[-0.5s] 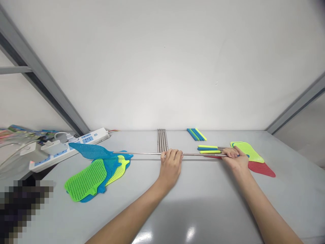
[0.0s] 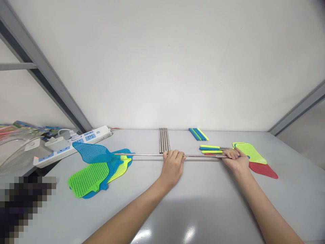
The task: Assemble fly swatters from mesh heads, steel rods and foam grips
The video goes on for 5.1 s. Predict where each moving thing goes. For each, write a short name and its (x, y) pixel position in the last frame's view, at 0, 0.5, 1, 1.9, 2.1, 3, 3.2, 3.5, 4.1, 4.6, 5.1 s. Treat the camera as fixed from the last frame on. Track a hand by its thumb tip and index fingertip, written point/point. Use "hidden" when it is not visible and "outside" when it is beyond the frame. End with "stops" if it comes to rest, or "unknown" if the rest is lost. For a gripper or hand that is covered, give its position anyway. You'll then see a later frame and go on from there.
blue fly swatter with steel rod and blue grip: (165, 155) (163, 157) (156, 156) (152, 157) (152, 157) (152, 158) (152, 157) (152, 157) (154, 157) (158, 157) (159, 157)
left hand: (183, 158)/(185, 158) (183, 158)/(183, 160) (179, 156)/(180, 161) (176, 156)/(177, 161) (176, 156)/(178, 162) (177, 158)/(179, 163) (179, 157)/(180, 162) (181, 157)/(182, 161) stops
right hand: (233, 149)/(238, 155) (232, 148)/(238, 156) (232, 147)/(236, 157) (228, 149)/(231, 159) (227, 149)/(230, 159) (223, 151)/(227, 161) (224, 149)/(227, 159) (225, 147)/(228, 157) (225, 147)/(228, 156) stops

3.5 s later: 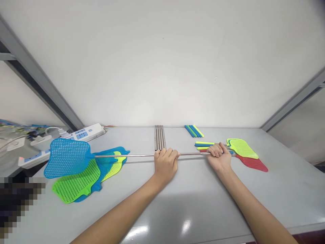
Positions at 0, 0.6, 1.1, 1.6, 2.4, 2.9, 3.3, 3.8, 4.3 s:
blue fly swatter with steel rod and blue grip: (147, 155) (150, 155) (154, 155) stops

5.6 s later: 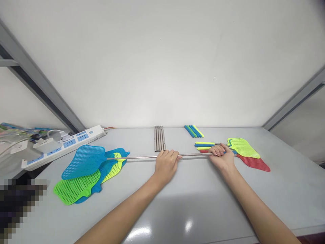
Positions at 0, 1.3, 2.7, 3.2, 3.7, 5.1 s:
blue fly swatter with steel rod and blue grip: (152, 157) (136, 170) (138, 166) (141, 166) (142, 165) (143, 165)
left hand: (180, 156)/(178, 158) (174, 162)/(174, 170) (177, 159)/(176, 165) stops
right hand: (219, 145)/(224, 152) (215, 146)/(218, 155) (207, 147)/(212, 155) stops

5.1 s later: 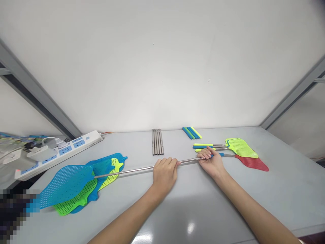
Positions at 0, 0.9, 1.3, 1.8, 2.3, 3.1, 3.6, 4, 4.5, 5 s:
blue fly swatter with steel rod and blue grip: (141, 169) (141, 169) (141, 169) (142, 168) (144, 166) (154, 156) (152, 159) (152, 160) (150, 161) (147, 164)
left hand: (178, 162)/(175, 167) (178, 162)/(176, 167) (178, 163)/(177, 166) (176, 164)/(179, 163) (178, 163)/(181, 161) (170, 160)/(179, 155) (174, 161)/(178, 158) (175, 161)/(178, 159) (175, 160)/(175, 162) (173, 161)/(174, 165)
right hand: (207, 148)/(212, 155) (207, 148)/(212, 154) (207, 147)/(212, 154) (208, 146)/(214, 153) (209, 146)/(215, 153) (216, 147)/(221, 154) (215, 148)/(220, 154) stops

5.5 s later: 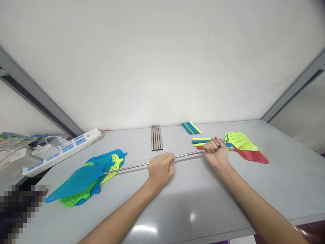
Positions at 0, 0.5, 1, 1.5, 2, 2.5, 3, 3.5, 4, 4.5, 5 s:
blue fly swatter with steel rod and blue grip: (147, 164) (138, 162) (131, 172) (132, 177) (134, 179) (131, 178) (129, 181) (133, 180) (136, 180) (140, 181) (146, 170)
left hand: (171, 157)/(172, 163) (169, 156)/(167, 163) (166, 161)/(168, 169) (170, 164)/(171, 172) (171, 166)/(172, 174) (173, 166)/(174, 173) (174, 167)/(174, 174) (176, 166)/(177, 174) (178, 167)/(180, 175) (181, 167)/(182, 174) (177, 164)/(182, 162)
right hand: (215, 138)/(219, 146) (211, 141)/(215, 148) (210, 142)/(214, 151) (205, 146)/(209, 155) (203, 146)/(208, 155) (201, 149)/(206, 159) (200, 151)/(205, 160) (200, 151)/(205, 160) (198, 151)/(204, 161) (199, 151)/(204, 160) (203, 143)/(207, 151)

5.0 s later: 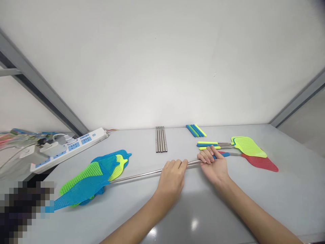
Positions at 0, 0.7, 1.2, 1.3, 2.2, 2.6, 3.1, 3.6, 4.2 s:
blue fly swatter with steel rod and blue grip: (151, 173) (148, 185) (150, 174) (150, 173) (156, 166) (162, 162) (160, 154) (161, 145) (156, 157)
left hand: (182, 168)/(188, 166) (181, 174)/(185, 182) (188, 167)/(187, 170) (189, 166)/(187, 170) (193, 163)/(181, 168) (195, 162)/(181, 167) (186, 157)/(187, 155) (179, 161)/(182, 164) (138, 144)/(137, 152)
right hand: (210, 147)/(215, 156) (206, 154)/(210, 163) (208, 150)/(214, 158) (211, 149)/(215, 158) (219, 146)/(221, 157) (222, 145)/(224, 156) (197, 147)/(192, 153) (203, 141)/(198, 149) (193, 153)/(191, 163)

